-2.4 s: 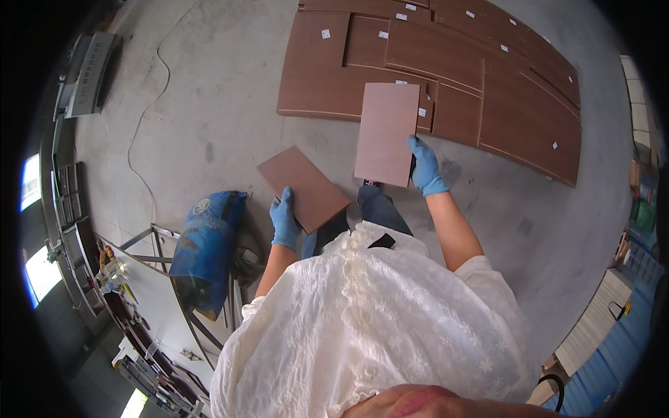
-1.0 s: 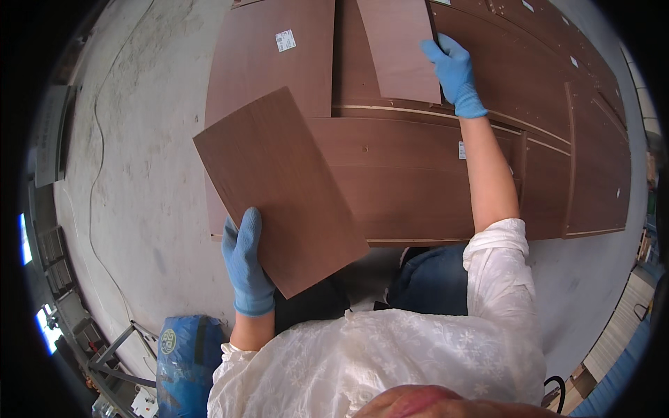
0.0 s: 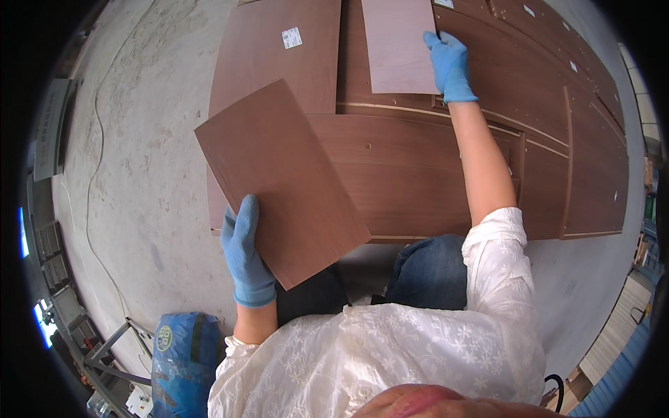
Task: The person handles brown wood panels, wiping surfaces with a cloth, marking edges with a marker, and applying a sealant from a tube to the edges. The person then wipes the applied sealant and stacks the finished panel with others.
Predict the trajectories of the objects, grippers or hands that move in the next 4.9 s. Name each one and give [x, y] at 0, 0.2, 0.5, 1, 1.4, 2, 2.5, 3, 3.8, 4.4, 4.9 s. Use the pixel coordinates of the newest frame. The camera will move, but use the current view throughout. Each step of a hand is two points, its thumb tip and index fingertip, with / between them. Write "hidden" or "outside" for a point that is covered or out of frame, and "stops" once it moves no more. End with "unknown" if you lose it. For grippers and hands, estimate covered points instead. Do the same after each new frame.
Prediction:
small brown wood panel: [400, 42] [393, 52] [376, 61] [424, 39] [390, 18] [397, 60] [400, 62] [399, 66] [400, 70] [377, 69] [371, 69]
right hand: [426, 33]/[423, 45] [415, 44]/[411, 52] [401, 53]/[396, 60] [419, 25]/[438, 15] [380, 46]/[393, 26] [365, 54]/[384, 31] [369, 63]/[384, 42] [365, 68]/[382, 48] [363, 71]/[383, 52] [363, 67]/[382, 48] [351, 68]/[373, 50]

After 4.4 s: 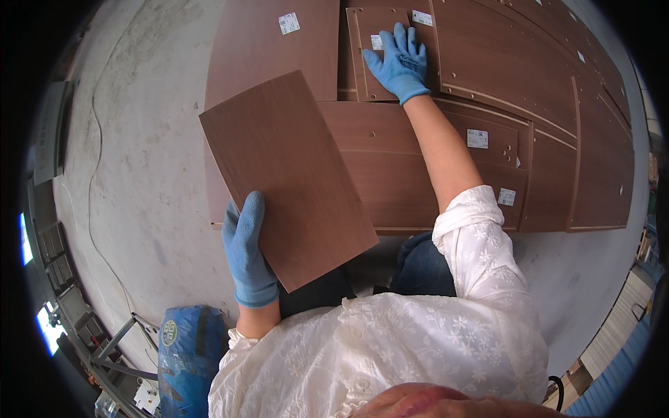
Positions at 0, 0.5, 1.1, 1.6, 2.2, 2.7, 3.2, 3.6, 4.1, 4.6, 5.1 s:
small brown wood panel: [380, 53] [375, 54] [370, 54] [354, 49] stops
small brown wood panel: [289, 179] [289, 179] [290, 179] [318, 196] [345, 252] [235, 411] outside outside hidden hidden hidden
left hand: [255, 203]/[258, 183] [254, 200]/[260, 181] [255, 200]/[260, 182] [296, 214]/[300, 199] [333, 265]/[329, 257] outside/[232, 408] outside unknown
right hand: [366, 52]/[385, 32] [353, 52]/[377, 33] [352, 53]/[375, 35] [361, 106]/[368, 72] [451, 314]/[451, 310] [369, 397]/[375, 375] outside unknown

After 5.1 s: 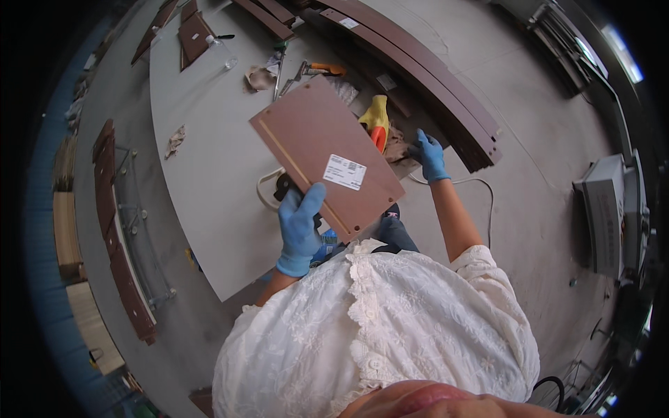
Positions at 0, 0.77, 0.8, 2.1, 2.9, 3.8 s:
small brown wood panel: [326, 157] [276, 177] [277, 177] [309, 183] [368, 113] [401, 128]
short brown wood strip: [389, 86] [389, 86] [389, 86] [433, 47] [391, 108] [411, 126]
left hand: [318, 187]/[318, 175] [292, 203]/[296, 199] [293, 202]/[299, 198] [314, 203]/[307, 200] [376, 141]/[367, 135] [398, 147]/[397, 147]
right hand: [417, 128]/[417, 132] [406, 105]/[396, 108] [404, 105]/[394, 108] [471, 72]/[467, 79] [442, 132]/[442, 125] [413, 94]/[418, 80]

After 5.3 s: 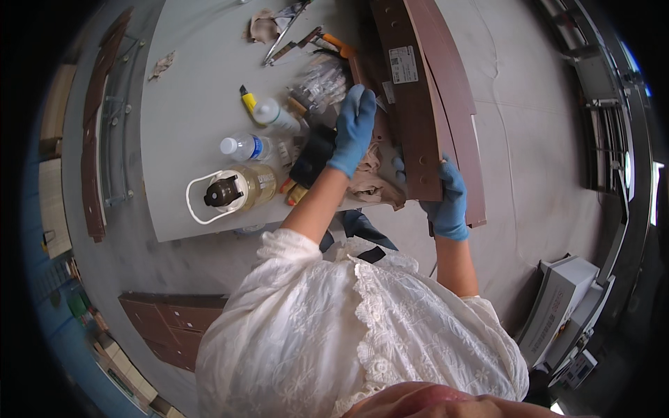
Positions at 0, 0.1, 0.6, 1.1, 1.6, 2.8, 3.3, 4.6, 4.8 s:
short brown wood strip: [389, 98] [383, 106] [322, 187] hidden hidden hidden hidden hidden hidden
long brown wood strip with drilled holes: [409, 92] [396, 97] [197, 250] [197, 376] [187, 361] [176, 359] [208, 349] [221, 339] [218, 343]
left hand: [371, 95]/[362, 88] [382, 115]/[369, 95] [165, 261]/[185, 209] [189, 388]/[170, 366] [178, 370]/[167, 353] [180, 367]/[183, 361] [206, 349]/[207, 347] [219, 341]/[221, 339] [216, 345]/[218, 342]
right hand: [443, 166]/[418, 143] [435, 164]/[406, 145] [308, 281]/[283, 260] [237, 372]/[215, 367] [182, 376]/[169, 376] [168, 346]/[164, 351] [196, 337]/[196, 340] [211, 339]/[211, 345] [214, 335]/[214, 342]

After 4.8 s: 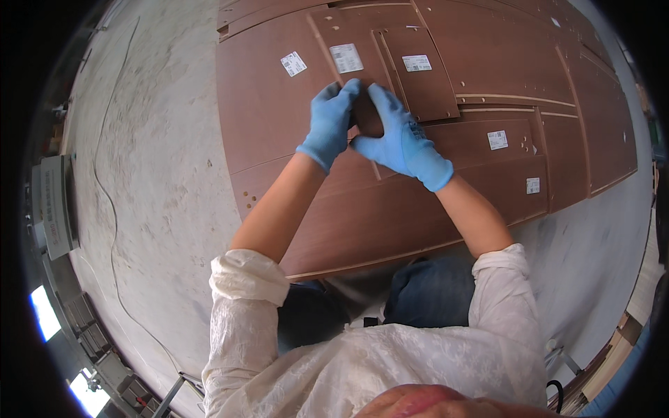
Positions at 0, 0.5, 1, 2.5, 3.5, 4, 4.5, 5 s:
long brown wood strip with drilled holes: [354, 84] [361, 58] [358, 63] stops
left hand: [355, 81]/[357, 85] [309, 123]/[298, 107] [304, 143]/[288, 115] [306, 143]/[288, 116] [307, 150]/[288, 121] [302, 194]/[277, 157] [317, 409]/[301, 374] outside/[338, 392]
right hand: [356, 138]/[373, 89] [358, 88]/[374, 67] [366, 105]/[369, 80] [393, 101]/[404, 77] [407, 311]/[411, 282] [433, 363]/[442, 362] [395, 399]/[397, 394] outside

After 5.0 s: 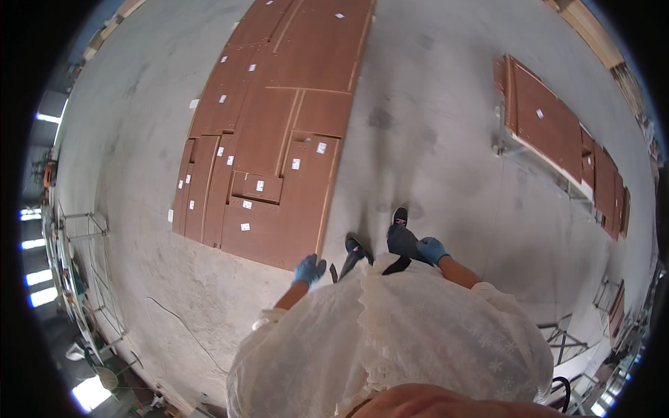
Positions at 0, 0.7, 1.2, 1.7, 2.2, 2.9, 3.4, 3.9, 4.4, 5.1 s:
large grooved brown wood panel: [539, 112] [539, 112] [539, 112] [539, 112] [539, 112] [538, 110] [539, 111] [541, 109] [568, 121] [602, 165]
left hand: [324, 260]/[316, 258] [430, 199]/[421, 199] [500, 170]/[488, 169] [538, 173]/[531, 172] [509, 136]/[496, 134] [498, 113]/[485, 113] [497, 106]/[487, 117] [498, 105]/[487, 113] [538, 113]/[525, 118] [586, 152]/[581, 158]
right hand: [417, 242]/[420, 246] [499, 267]/[495, 270] [527, 262]/[521, 263] [555, 256]/[550, 259] [567, 180]/[564, 182] [553, 146]/[552, 154] [555, 142]/[552, 151] [559, 139]/[555, 149] [579, 153]/[575, 161] [608, 198]/[605, 205]

